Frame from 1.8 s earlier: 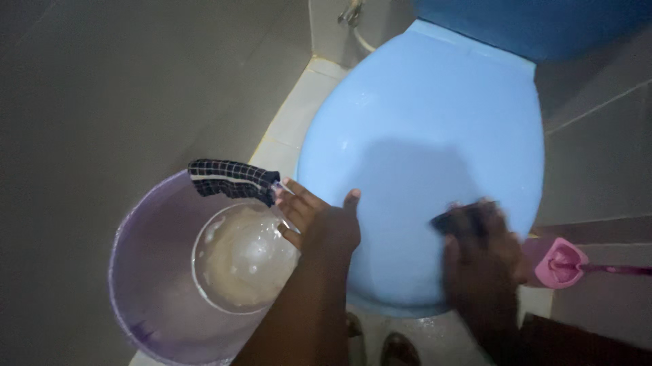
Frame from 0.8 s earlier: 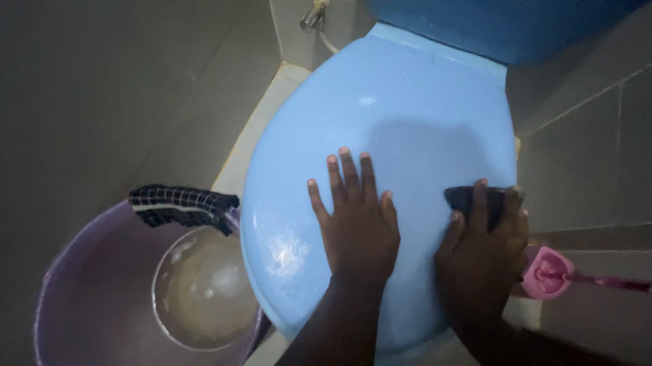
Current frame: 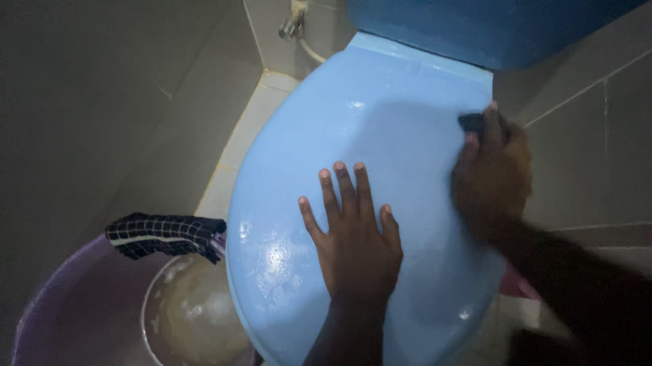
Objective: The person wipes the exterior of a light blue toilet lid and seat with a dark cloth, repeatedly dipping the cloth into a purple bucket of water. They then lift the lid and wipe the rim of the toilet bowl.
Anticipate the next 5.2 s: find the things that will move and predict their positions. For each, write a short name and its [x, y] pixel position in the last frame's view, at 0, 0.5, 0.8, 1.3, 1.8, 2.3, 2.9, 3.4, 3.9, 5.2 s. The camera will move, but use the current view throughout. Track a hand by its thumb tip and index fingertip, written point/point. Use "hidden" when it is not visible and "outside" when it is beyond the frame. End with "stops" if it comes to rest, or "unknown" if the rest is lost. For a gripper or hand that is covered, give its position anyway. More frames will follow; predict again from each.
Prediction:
dark scrubbing cloth: [485, 128] [474, 167] [452, 136] [395, 263] [401, 278] [363, 349] hidden hidden hidden [193, 321]
light blue toilet lid: [372, 195] [372, 195] [372, 195] [372, 195] [372, 195] [402, 211] [483, 71] outside outside hidden
left hand: [386, 208]/[355, 168] [387, 209]/[356, 168] [380, 213]/[358, 171] [298, 234]/[240, 216] [302, 274]/[226, 289] [267, 252]/[256, 268] outside unknown
right hand: [469, 139]/[493, 105] [454, 183]/[469, 149] [433, 159]/[448, 119] [384, 294]/[388, 240] [405, 297]/[398, 247] outside/[347, 286] unknown

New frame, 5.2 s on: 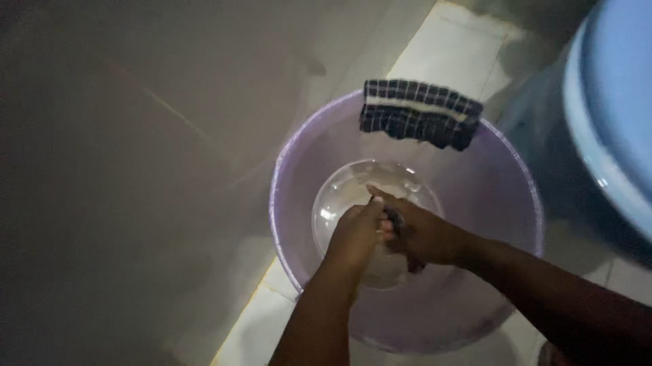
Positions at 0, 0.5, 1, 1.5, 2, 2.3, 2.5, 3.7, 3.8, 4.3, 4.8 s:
dark scrubbing cloth: [395, 222] [375, 214] [390, 257] [437, 221] outside [635, 144] [647, 239] outside outside outside outside
left hand: [374, 202]/[383, 215] [346, 213]/[347, 217] [356, 197]/[356, 199] [373, 153]/[376, 162] [544, 117]/[516, 94] [593, 105]/[553, 64] [594, 122]/[570, 65] outside outside outside outside
right hand: [384, 240]/[372, 182] [389, 211]/[360, 201] [375, 262]/[382, 270] [428, 183]/[397, 197] outside/[632, 151] [584, 207]/[632, 126] [618, 259]/[648, 196] outside outside outside outside

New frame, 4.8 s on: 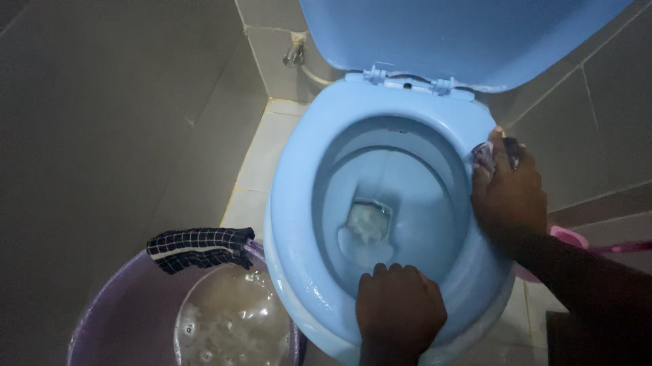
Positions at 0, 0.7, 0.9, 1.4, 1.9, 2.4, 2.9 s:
dark scrubbing cloth: [496, 156] [475, 210] [480, 206] [488, 203] [472, 206] [478, 196] [478, 170]
left hand: [422, 282]/[410, 298] [417, 282]/[405, 285] [421, 282]/[408, 282] [423, 287]/[407, 274] [348, 239]/[343, 214] [308, 210]/[287, 176] [308, 209]/[287, 175]
right hand: [474, 171]/[495, 134] [454, 219]/[492, 175] [460, 222]/[490, 175] [467, 217]/[491, 171] [453, 229]/[475, 182] [459, 210]/[478, 162] [452, 191]/[471, 146]

